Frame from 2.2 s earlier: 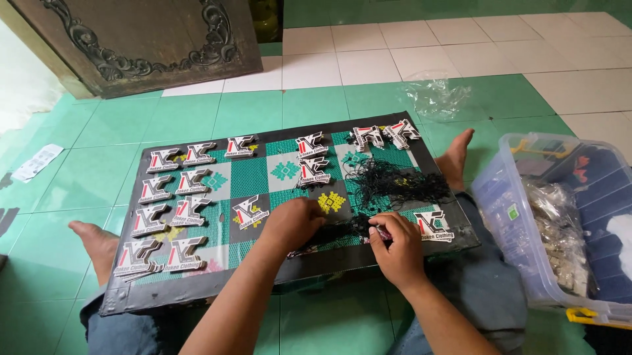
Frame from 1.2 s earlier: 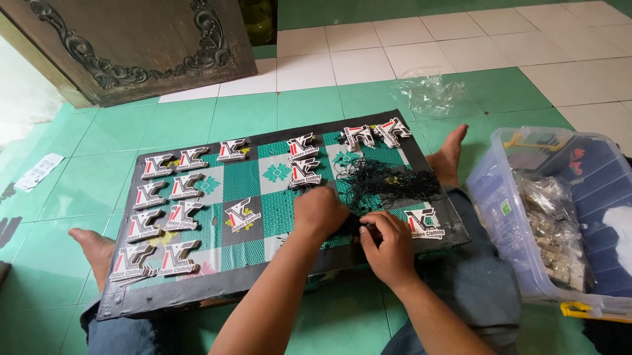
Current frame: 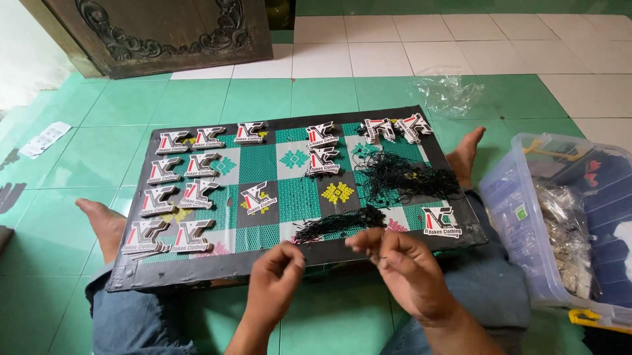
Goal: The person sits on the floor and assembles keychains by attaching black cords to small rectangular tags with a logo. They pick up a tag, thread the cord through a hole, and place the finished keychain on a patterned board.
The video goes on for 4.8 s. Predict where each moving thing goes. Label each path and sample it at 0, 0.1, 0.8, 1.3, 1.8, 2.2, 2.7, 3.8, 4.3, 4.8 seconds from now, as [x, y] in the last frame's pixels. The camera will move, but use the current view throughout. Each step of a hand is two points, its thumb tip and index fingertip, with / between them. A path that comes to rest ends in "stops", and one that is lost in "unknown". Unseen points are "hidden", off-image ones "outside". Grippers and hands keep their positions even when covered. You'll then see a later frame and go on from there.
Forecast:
logo tag: [258, 198] [258, 198] [258, 199] [306, 247] [331, 274] [335, 283] [337, 285] [329, 276] stops
thin black cord: [334, 253] [380, 247] [345, 281] [330, 266] hidden hidden hidden hidden hidden hidden
left hand: [302, 260]/[302, 268] [321, 284]/[316, 291] [263, 213]/[242, 194] [299, 254]/[300, 250] [324, 283]/[329, 272] [325, 284]/[329, 287] [328, 283]/[332, 289] [322, 277]/[325, 286] [324, 279]/[332, 269] [325, 285]/[332, 271]
right hand: [386, 254]/[386, 269] [392, 250]/[402, 263] [344, 282]/[337, 278] [337, 271]/[337, 269] [338, 274]/[336, 275] [346, 269]/[342, 269] [344, 268]/[340, 270] [340, 275]/[340, 276] [341, 274]/[342, 273] [335, 278]/[332, 261]

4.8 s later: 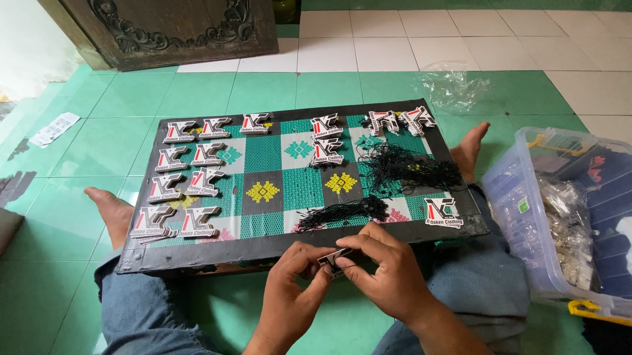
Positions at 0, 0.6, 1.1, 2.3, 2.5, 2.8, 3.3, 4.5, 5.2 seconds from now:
logo tag: [334, 261] [340, 263] [341, 269] [311, 272] [314, 272] [312, 275] [316, 278] [315, 284] [313, 286]
left hand: [330, 266]/[337, 254] [335, 272]/[340, 251] [332, 275]/[331, 269] [312, 265]/[318, 262] [318, 269]/[326, 265] [310, 268]/[316, 268] [314, 270]/[317, 274] [313, 272]/[312, 285] [310, 271]/[311, 280]
right hand: [339, 260]/[337, 244] [341, 265]/[333, 238] [339, 267]/[341, 271] [349, 258]/[332, 237] [329, 274]/[313, 252] [335, 265]/[335, 277] [335, 264]/[322, 268] [335, 264]/[337, 276] [345, 262]/[351, 272]

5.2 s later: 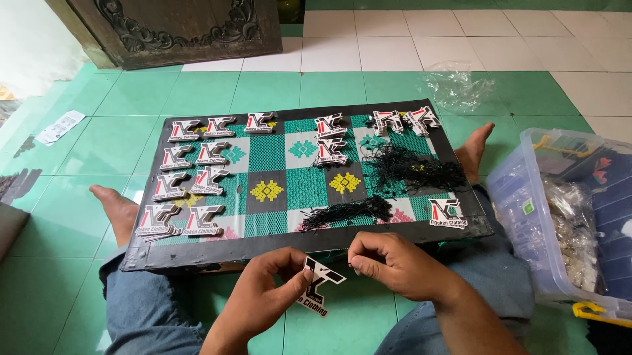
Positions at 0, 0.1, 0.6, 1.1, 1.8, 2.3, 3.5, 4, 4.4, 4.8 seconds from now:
logo tag: [317, 284] [317, 284] [313, 282] [311, 288] [313, 292] [327, 257] [330, 153] [328, 149] [333, 151] [333, 151]
left hand: [315, 270]/[315, 278] [313, 270]/[315, 279] [310, 268]/[312, 277] [306, 272]/[306, 281] [301, 283]/[303, 279] [310, 254]/[312, 251] [323, 165]/[312, 153] [325, 154]/[319, 147] [280, 133]/[272, 116] [260, 138]/[264, 109]
right hand: [350, 261]/[355, 271] [349, 262]/[355, 271] [352, 265]/[357, 272] [355, 261]/[361, 270] [356, 257]/[352, 263] [314, 271]/[312, 268] [333, 145]/[334, 144] [330, 140]/[332, 139] [337, 166]/[334, 163] [369, 200]/[370, 194]

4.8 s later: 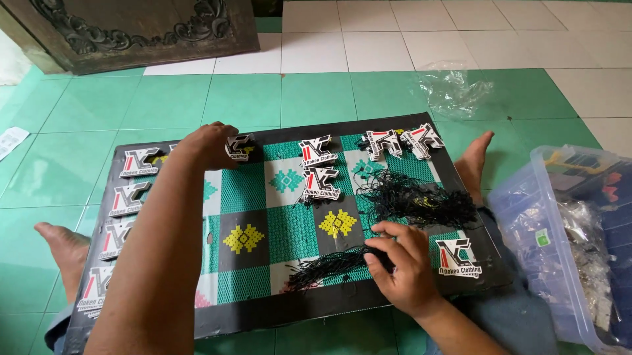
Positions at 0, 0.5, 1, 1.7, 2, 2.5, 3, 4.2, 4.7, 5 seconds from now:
stack of logo tags: [238, 148] [235, 158] [255, 209] [255, 220] stops
logo tag: hidden hidden hidden hidden [245, 217] [257, 270] stops
left hand: [233, 167]/[236, 131] [236, 176]/[234, 150] [257, 228]/[250, 202] [259, 241]/[252, 211] [252, 239]/[246, 204] [272, 283]/[256, 244] [259, 274]/[250, 268] [255, 276]/[250, 279] stops
right hand: [369, 257]/[368, 245] [366, 250]/[365, 240] [363, 250]/[363, 243] [359, 248]/[362, 244] [361, 247]/[364, 242] [363, 247]/[365, 242] [359, 256]/[358, 252] [308, 250]/[313, 257] [302, 263]/[308, 272] [301, 254]/[304, 259]

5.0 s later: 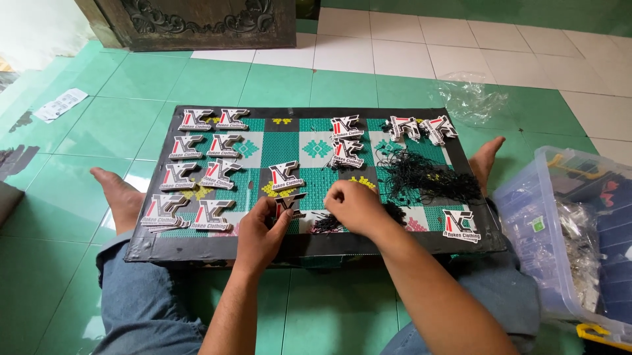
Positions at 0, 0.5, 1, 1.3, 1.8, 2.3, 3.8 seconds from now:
thin black cord: [327, 208] [351, 194] [360, 169] [361, 179] [307, 211] hidden hidden
right hand: [328, 200]/[329, 207] [355, 183]/[349, 189] [375, 148]/[369, 153] [368, 151]/[362, 159] [308, 210]/[308, 217] [301, 206]/[302, 210] [313, 206]/[309, 213]

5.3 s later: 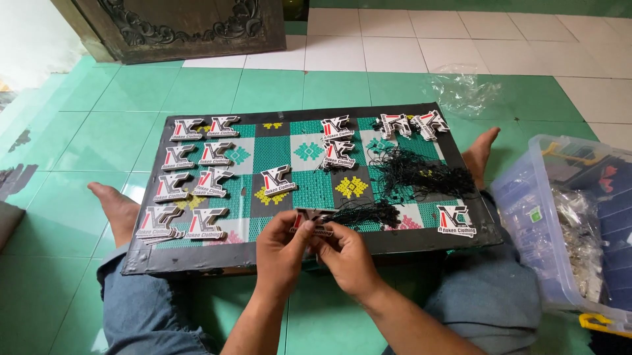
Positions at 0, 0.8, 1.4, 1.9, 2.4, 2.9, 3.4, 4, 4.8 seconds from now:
logo tag: [315, 223] [302, 126] [302, 134] stops
logo tag: hidden hidden hidden hidden hidden hidden hidden [276, 173] [322, 240]
thin black cord: hidden hidden hidden [333, 211] [332, 203] [333, 194] [333, 226] [332, 230] [341, 229]
left hand: [311, 224]/[311, 225] [300, 128]/[290, 116] [317, 134]/[314, 132] [327, 209]/[321, 208] [318, 199]/[316, 196] [324, 197]/[333, 192] [280, 198]/[262, 166] [278, 198]/[266, 164] [319, 264]/[308, 220]
right hand: [310, 239]/[304, 235] [388, 217]/[384, 211] [378, 219]/[377, 210] [377, 222]/[374, 214] [379, 219]/[376, 212] [324, 202]/[323, 184] [335, 221]/[330, 224] [332, 231]/[330, 236] [339, 232]/[337, 233]

